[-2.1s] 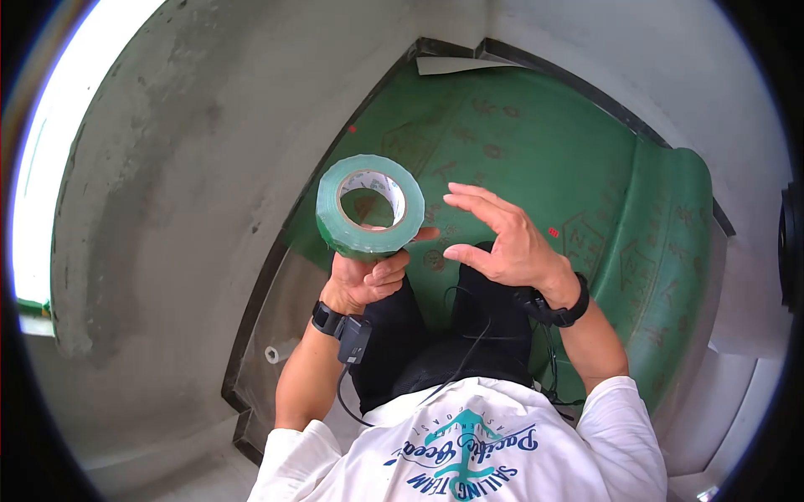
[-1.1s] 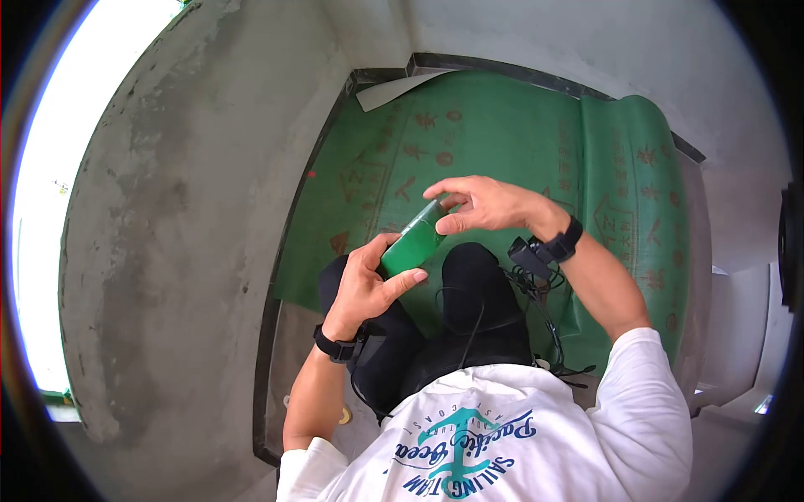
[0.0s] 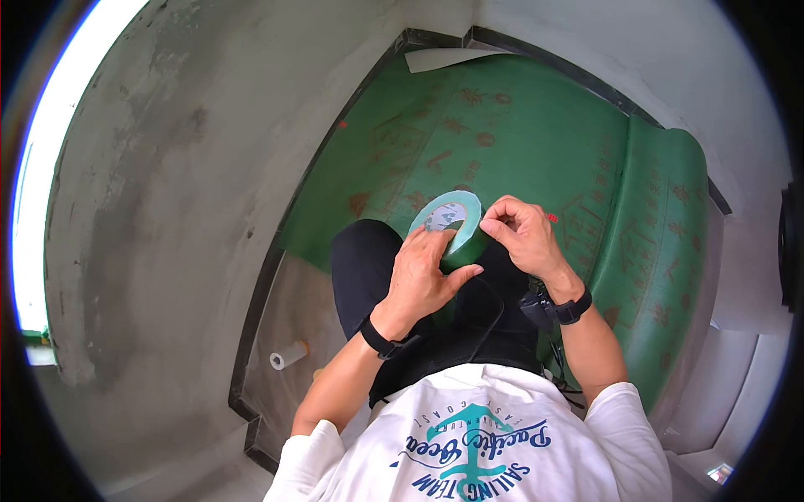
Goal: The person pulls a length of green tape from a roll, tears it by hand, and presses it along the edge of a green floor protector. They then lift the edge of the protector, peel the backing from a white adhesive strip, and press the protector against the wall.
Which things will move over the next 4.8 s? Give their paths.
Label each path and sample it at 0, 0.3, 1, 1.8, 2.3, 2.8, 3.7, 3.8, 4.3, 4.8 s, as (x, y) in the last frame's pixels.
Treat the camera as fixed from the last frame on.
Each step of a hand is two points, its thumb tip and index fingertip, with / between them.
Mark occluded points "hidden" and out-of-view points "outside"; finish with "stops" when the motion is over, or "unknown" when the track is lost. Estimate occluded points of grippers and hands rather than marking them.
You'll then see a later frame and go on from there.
green tape roll: (450, 227) (451, 231) (452, 225) (488, 261) (479, 258) (467, 264) (475, 255) (463, 260) (420, 257) (395, 287)
strip of green tape: hidden hidden hidden hidden hidden hidden (537, 198) (540, 203) (553, 189) (549, 189)
left hand: (477, 273)/(456, 238) (478, 273)/(455, 234) (478, 265)/(462, 232) (495, 278)/(493, 234) (487, 264)/(487, 243) (485, 260)/(480, 229) (475, 286)/(483, 224) (482, 278)/(485, 223) (463, 269)/(464, 217) (393, 323)/(418, 244)
right hand: (486, 223)/(489, 226) (486, 223)/(491, 216) (495, 222)/(496, 223) (511, 244)/(510, 250) (506, 240)/(508, 236) (492, 230)/(489, 224) (577, 151)/(574, 147) (589, 146)/(586, 142) (663, 118)/(655, 112) (665, 106)/(656, 97)

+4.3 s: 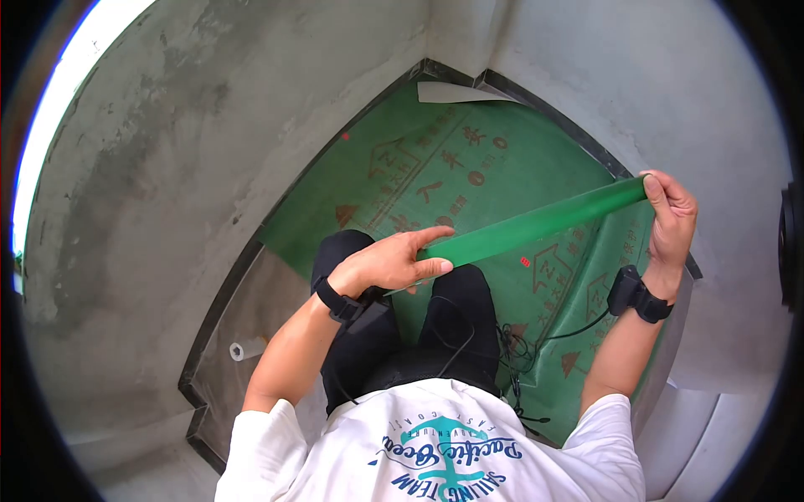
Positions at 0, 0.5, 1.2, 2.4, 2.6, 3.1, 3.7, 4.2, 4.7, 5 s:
green tape roll: (408, 266) (387, 285) (261, 310) (287, 314) (289, 310) (283, 312) (255, 292) (252, 240) (319, 190) (443, 155)
strip of green tape: (538, 223) (536, 221) (415, 242) (303, 286) (308, 273) (312, 238) (338, 213) (403, 222) (458, 228) (482, 225)
left hand: (447, 282)/(453, 238) (381, 316)/(412, 251) (293, 309)/(293, 292) (295, 317)/(275, 304) (298, 318)/(279, 300) (286, 319)/(277, 297) (259, 299)/(260, 286) (270, 251)/(268, 236) (337, 195)/(339, 187) (452, 158)/(446, 154)
right hand: (642, 176)/(636, 171) (647, 167)/(640, 159) (585, 163)/(577, 157) (260, 265)/(242, 257) (267, 246)/(250, 237) (295, 185)/(289, 175) (413, 134)/(412, 128) (563, 203)/(558, 197) (570, 260)/(565, 257) (537, 283)/(534, 275)

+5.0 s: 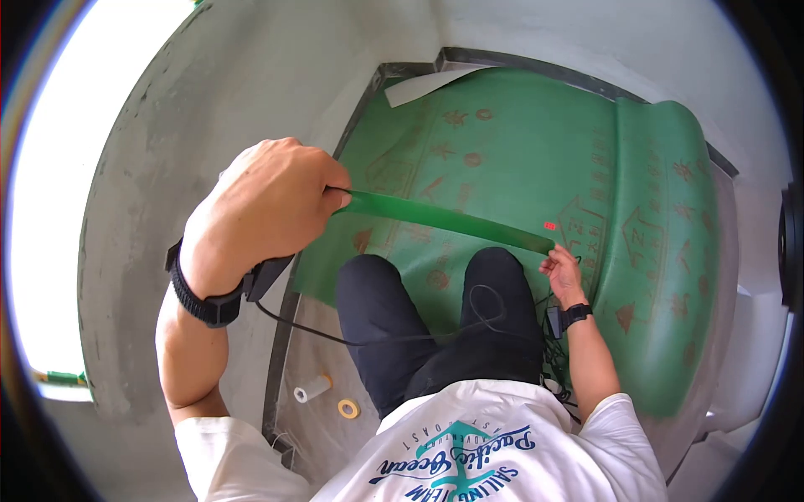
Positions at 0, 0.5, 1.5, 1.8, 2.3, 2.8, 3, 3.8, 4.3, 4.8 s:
green tape roll: (320, 201) (343, 197) (394, 188) (367, 229) (373, 212) (349, 225) (308, 215) (313, 347) hidden hidden
strip of green tape: (450, 221) (479, 189) (491, 258) (496, 272) (471, 264) (466, 260) (486, 208) (553, 168) (637, 154) (586, 183)
green floor protector sheet: (521, 201) (521, 201) (521, 201) (521, 201) (521, 201) (521, 201) (521, 201) (521, 201) (521, 201) (423, 202)
left hand: (328, 199)/(325, 197) (374, 100)/(362, 106) (403, 168)/(391, 174) (393, 189)/(389, 202) (382, 191)/(371, 201) (379, 191)/(374, 200) (324, 173)/(328, 182) (321, 335)/(293, 327) (304, 303)/(299, 310) (297, 289)/(299, 291)
right hand: (553, 249)/(551, 241) (573, 226)/(578, 208) (425, 176)/(434, 177) (427, 200)/(426, 194) (399, 204)/(410, 199) (400, 200)/(404, 191) (451, 160)/(457, 156) outside outside outside

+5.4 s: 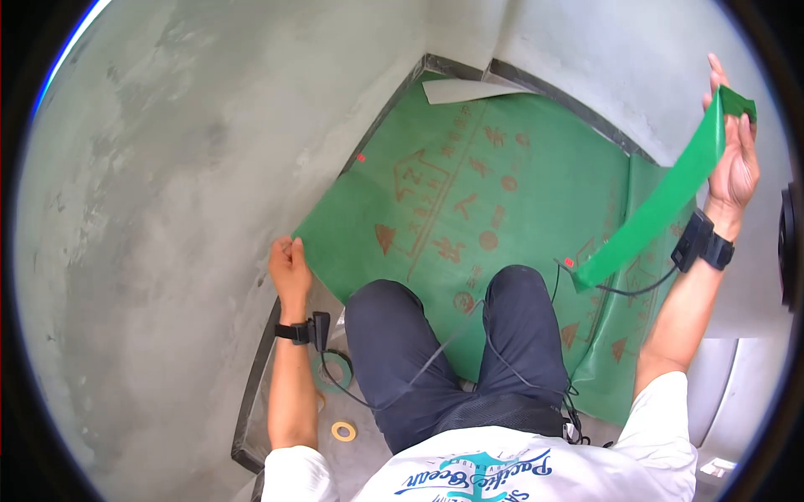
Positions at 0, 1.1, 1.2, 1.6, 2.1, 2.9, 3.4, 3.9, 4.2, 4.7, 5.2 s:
strip of green tape: (663, 203) (519, 186) (507, 219) (504, 274) (506, 272) (509, 262) (521, 250) (522, 252) (528, 238) (436, 245) (401, 279)
green floor protector sheet: (490, 220) (487, 225) (487, 230) (605, 303) (588, 314) (616, 301) (622, 298) (611, 279) (619, 252) (546, 234) (522, 224)
left hand: (297, 240)/(295, 241) (313, 210)/(317, 205) (317, 211)/(323, 204) (375, 235)/(385, 223) (399, 254)/(406, 244) (423, 258)/(436, 244) (423, 261)/(437, 244) (422, 249)/(430, 243) (400, 236)/(408, 241) (330, 244)/(339, 248) (302, 267)/(309, 263)
right hand: (746, 120)/(737, 88) (459, 117)/(426, 102) (425, 157)/(387, 150) (419, 218)/(350, 195) (452, 233)/(372, 185) (443, 251)/(423, 226) (437, 246)/(422, 220) (434, 241)/(416, 212) (447, 224)/(407, 193) (464, 160)/(449, 144) (506, 188)/(505, 195)

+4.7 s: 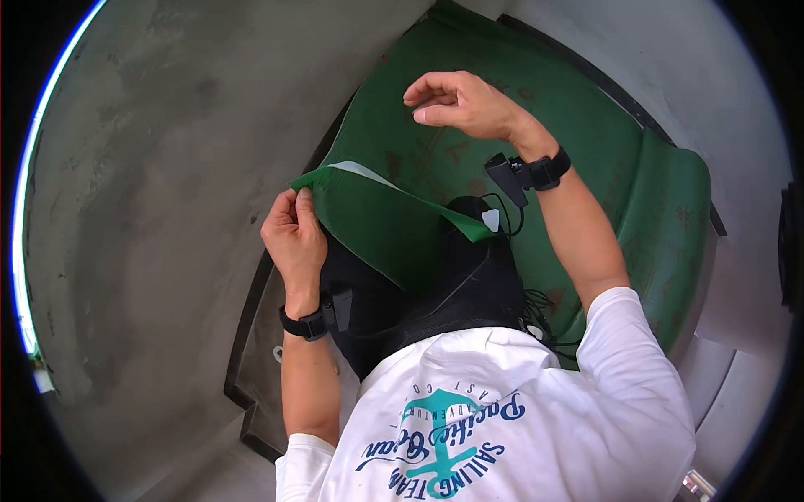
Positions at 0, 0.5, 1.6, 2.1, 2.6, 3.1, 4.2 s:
strip of green tape: (396, 191) (371, 220) (372, 254) (340, 240) (334, 238) (329, 242) (377, 212)
green floor protector sheet: (502, 188) (491, 177) (504, 185) (490, 189) (473, 187) (461, 191) (483, 171)
left hand: (302, 190)/(311, 193) (282, 209)/(290, 205) (262, 228)/(269, 225) (265, 229)/(271, 226) (268, 228)/(270, 222) (265, 228)/(268, 225) (259, 232)/(266, 229)
right hand: (418, 116)/(411, 101) (485, 141)/(485, 147) (499, 268)/(503, 255) (458, 244)/(458, 239) (422, 234)/(418, 233) (423, 255)/(418, 247) (484, 203)/(489, 199)

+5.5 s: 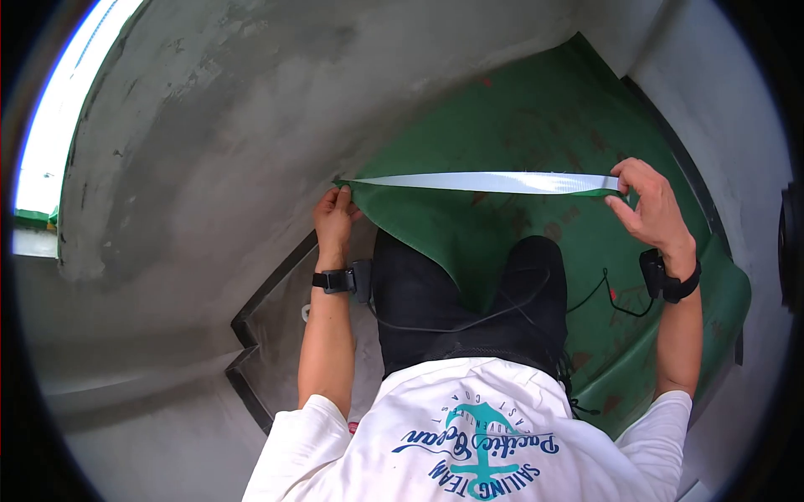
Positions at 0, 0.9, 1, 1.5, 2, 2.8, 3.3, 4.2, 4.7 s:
strip of green tape: (484, 182) (452, 120) (454, 123) (449, 126) (469, 130) (472, 129) (468, 132) (472, 150) (519, 164)
green floor protector sheet: (553, 220) (571, 207) (573, 212) (578, 217) (606, 198) (612, 188) (613, 187) (606, 190) (642, 187)
left hand: (344, 185)/(353, 190) (348, 190)/(355, 191) (347, 191)/(355, 193) (352, 209)/(365, 215) (375, 227)/(386, 227) (377, 223)/(387, 225) (384, 220)/(391, 219) (423, 229)/(425, 228) (482, 288)/(481, 268)
right hand: (617, 199)/(630, 191) (580, 70)/(583, 75) (580, 69)/(584, 76) (572, 45)/(577, 56) (557, 54)/(555, 61) (547, 66)/(551, 73) (540, 81)/(546, 80) (526, 92)/(540, 84) (559, 78)/(568, 69)

